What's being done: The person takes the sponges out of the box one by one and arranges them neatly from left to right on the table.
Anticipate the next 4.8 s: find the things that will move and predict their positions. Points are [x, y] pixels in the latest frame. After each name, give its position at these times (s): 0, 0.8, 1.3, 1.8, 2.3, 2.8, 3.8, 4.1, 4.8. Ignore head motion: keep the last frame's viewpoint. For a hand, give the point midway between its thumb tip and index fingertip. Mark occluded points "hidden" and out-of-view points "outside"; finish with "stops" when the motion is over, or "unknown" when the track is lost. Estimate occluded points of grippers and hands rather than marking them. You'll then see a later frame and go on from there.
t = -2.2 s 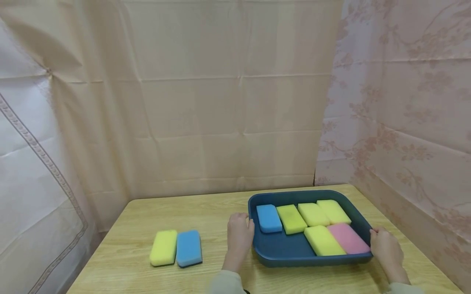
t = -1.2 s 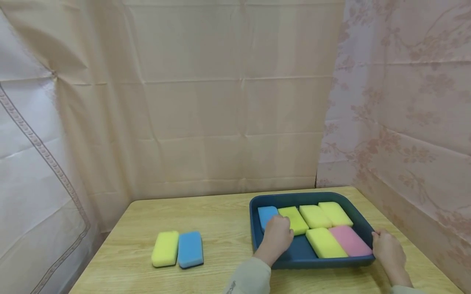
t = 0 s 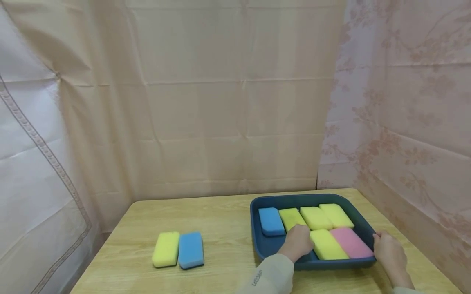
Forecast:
yellow sponge: [328, 245] [329, 245] [330, 245] [330, 245] [330, 244] [330, 243] [324, 238] [314, 222] [280, 216]
left hand: [309, 243] [318, 244] [322, 240] [323, 240] [321, 235] [320, 232] [316, 230] [303, 213] [267, 208]

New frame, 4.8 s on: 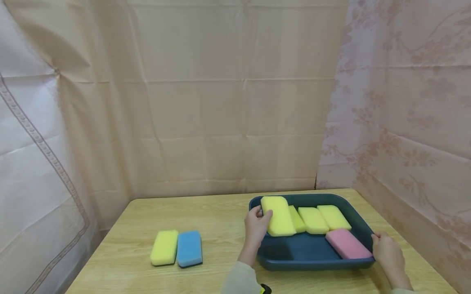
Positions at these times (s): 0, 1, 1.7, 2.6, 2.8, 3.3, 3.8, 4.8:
yellow sponge: [278, 216] [241, 223] [227, 232] [219, 239] [217, 240] [214, 242] [212, 243] [211, 245]
left hand: [266, 208] [232, 217] [218, 227] [211, 235] [210, 236] [208, 238] [205, 237] [204, 240]

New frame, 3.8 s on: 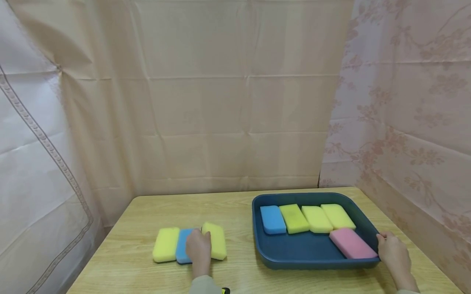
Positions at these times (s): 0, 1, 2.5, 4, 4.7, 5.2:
left hand: [207, 236] [206, 238] [252, 221] [331, 246] [341, 248] [346, 248]

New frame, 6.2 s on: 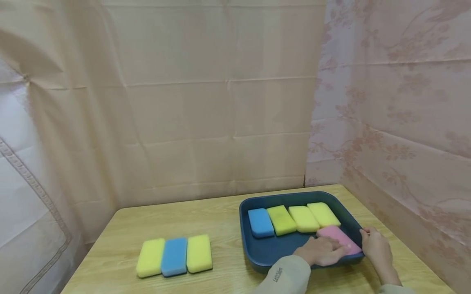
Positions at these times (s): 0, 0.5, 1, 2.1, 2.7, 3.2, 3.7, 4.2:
pink sponge: [339, 241] [336, 241] [334, 241] [335, 240] [335, 241] [337, 239] [332, 240] [323, 231]
left hand: [348, 247] [343, 245] [339, 244] [335, 246] [324, 235] [327, 231] [325, 232] [314, 222]

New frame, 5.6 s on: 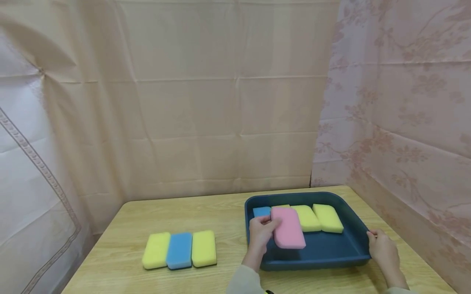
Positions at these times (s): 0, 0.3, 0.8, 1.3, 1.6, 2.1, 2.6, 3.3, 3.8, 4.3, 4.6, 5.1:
pink sponge: [288, 228] [283, 228] [268, 226] [254, 225] [246, 226] [235, 228] [229, 234] [229, 239] [229, 242] stops
left hand: [278, 217] [273, 218] [257, 217] [244, 217] [236, 218] [226, 220] [220, 226] [222, 231] [223, 235] [223, 237] [222, 236] [218, 240]

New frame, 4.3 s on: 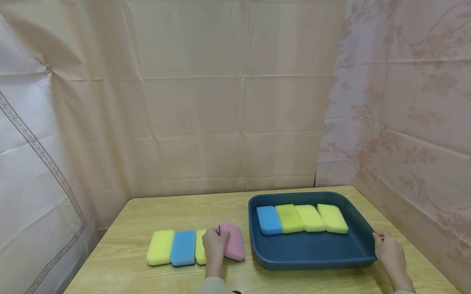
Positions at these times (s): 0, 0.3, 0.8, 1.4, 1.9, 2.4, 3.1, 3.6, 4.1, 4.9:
left hand: [226, 235] [225, 234] [222, 238] [227, 236] [229, 234] [229, 237] [248, 223] [262, 222] [271, 222] [277, 230]

